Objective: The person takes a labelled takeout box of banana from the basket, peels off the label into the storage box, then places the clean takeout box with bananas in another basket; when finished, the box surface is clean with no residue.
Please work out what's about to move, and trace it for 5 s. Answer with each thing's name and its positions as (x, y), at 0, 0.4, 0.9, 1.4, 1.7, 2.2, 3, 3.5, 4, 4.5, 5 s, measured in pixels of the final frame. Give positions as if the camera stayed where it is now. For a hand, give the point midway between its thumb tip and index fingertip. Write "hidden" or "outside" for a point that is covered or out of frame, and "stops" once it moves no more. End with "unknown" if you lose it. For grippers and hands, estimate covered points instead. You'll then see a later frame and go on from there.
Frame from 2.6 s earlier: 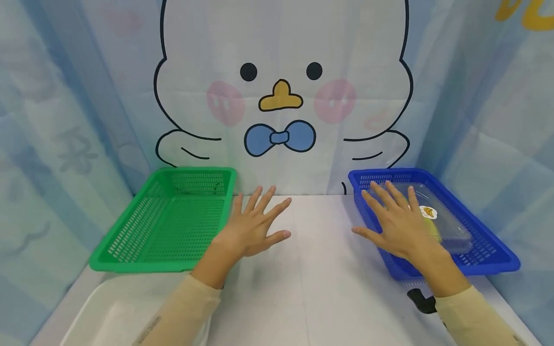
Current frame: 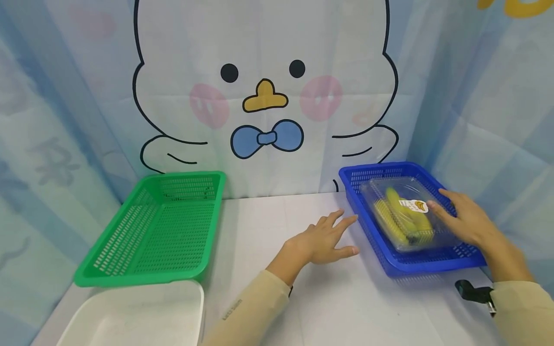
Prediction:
clear plastic takeout box of bananas: (407, 215) (407, 215) (405, 214) (401, 213) (401, 213) (406, 215) (419, 198) (403, 193) (367, 208) (341, 221) (313, 236)
white banana label sticker: (415, 206) (415, 206) (412, 205) (408, 205) (407, 206) (411, 205) (425, 188) (410, 182) (374, 194) (346, 206) (321, 220)
right hand: (433, 196) (430, 199) (430, 200) (426, 203) (426, 202) (432, 199) (450, 182) (438, 174) (400, 178) (366, 186) (339, 198)

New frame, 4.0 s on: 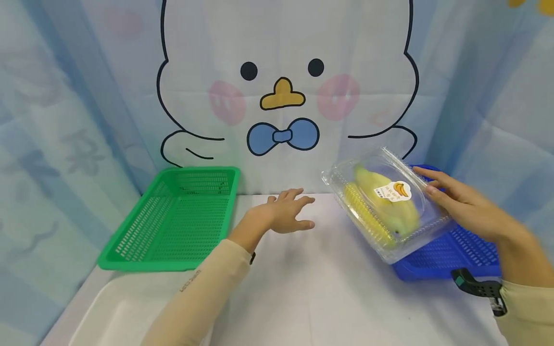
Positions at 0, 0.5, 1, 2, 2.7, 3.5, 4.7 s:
clear plastic takeout box of bananas: (388, 205) (357, 216) (329, 231) (304, 267) (298, 263) (300, 257) (302, 255)
white banana label sticker: (394, 191) (362, 202) (337, 216) (307, 254) (302, 251) (305, 245) (307, 245)
left hand: (315, 211) (292, 209) (272, 215) (271, 243) (263, 254) (275, 254) (277, 260)
right hand: (419, 179) (383, 187) (355, 197) (322, 228) (319, 223) (325, 254) (327, 254)

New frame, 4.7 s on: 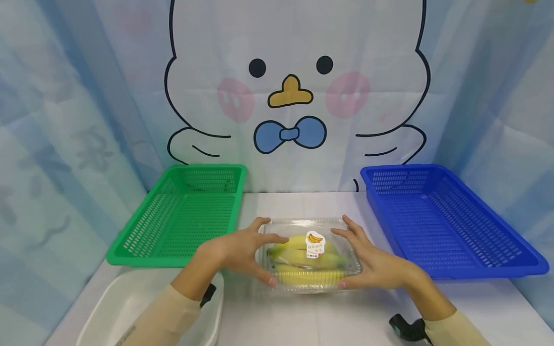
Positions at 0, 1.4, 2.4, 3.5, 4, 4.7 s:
right hand: (336, 253) (322, 242) (322, 254) (320, 248) stops

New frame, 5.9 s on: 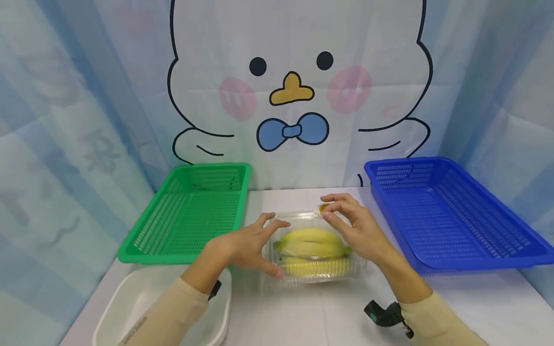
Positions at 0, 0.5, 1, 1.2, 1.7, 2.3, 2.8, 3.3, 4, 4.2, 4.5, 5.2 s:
white banana label sticker: (321, 210) (311, 197) (290, 195) (277, 195) (261, 206) (232, 223) (209, 237) (192, 249) (166, 280) (166, 283) (159, 298) hidden
left hand: (290, 247) (285, 244) (258, 241) (246, 239) (208, 241) (173, 256) (148, 274) (140, 278) (140, 279) (140, 281) (143, 283) (140, 286)
right hand: (325, 216) (316, 203) (295, 203) (284, 203) (268, 212) (240, 229) (217, 242) (201, 255) (175, 281) (173, 286) (166, 298) (164, 302)

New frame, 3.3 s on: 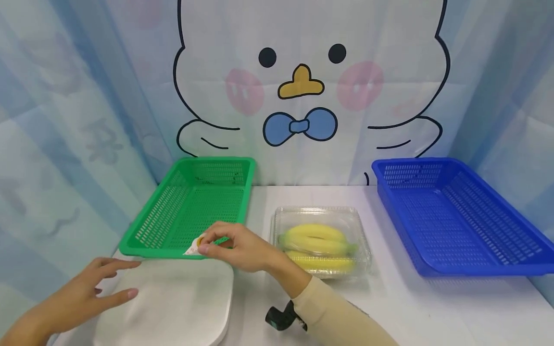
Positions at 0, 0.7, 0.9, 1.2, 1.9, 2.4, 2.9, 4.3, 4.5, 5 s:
white banana label sticker: (196, 245) (169, 276) (169, 279) (162, 294) hidden hidden (177, 300) (174, 306) stops
left hand: (142, 272) (142, 272) (142, 275) (145, 277) (142, 280) (140, 284) (139, 283) (135, 287) (131, 287) (128, 270)
right hand: (205, 251) (179, 277) (176, 283) (169, 294) (166, 297) (174, 308) (172, 317) (179, 301) (187, 297) (212, 284)

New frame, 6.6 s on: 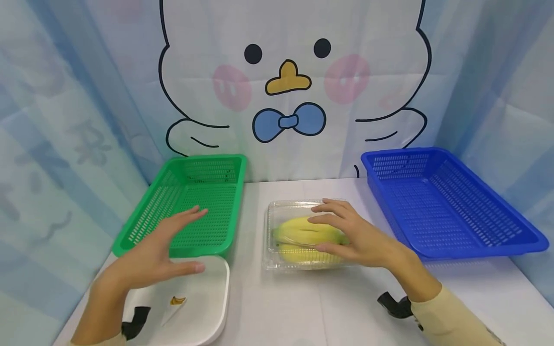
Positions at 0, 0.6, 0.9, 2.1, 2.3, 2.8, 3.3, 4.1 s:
left hand: (208, 235) (235, 232) (246, 235) (281, 238) (281, 241) (286, 240) (286, 238) (286, 231)
right hand: (315, 234) (334, 232) (338, 229) (339, 231) (339, 233) (339, 234) (339, 233) (343, 227)

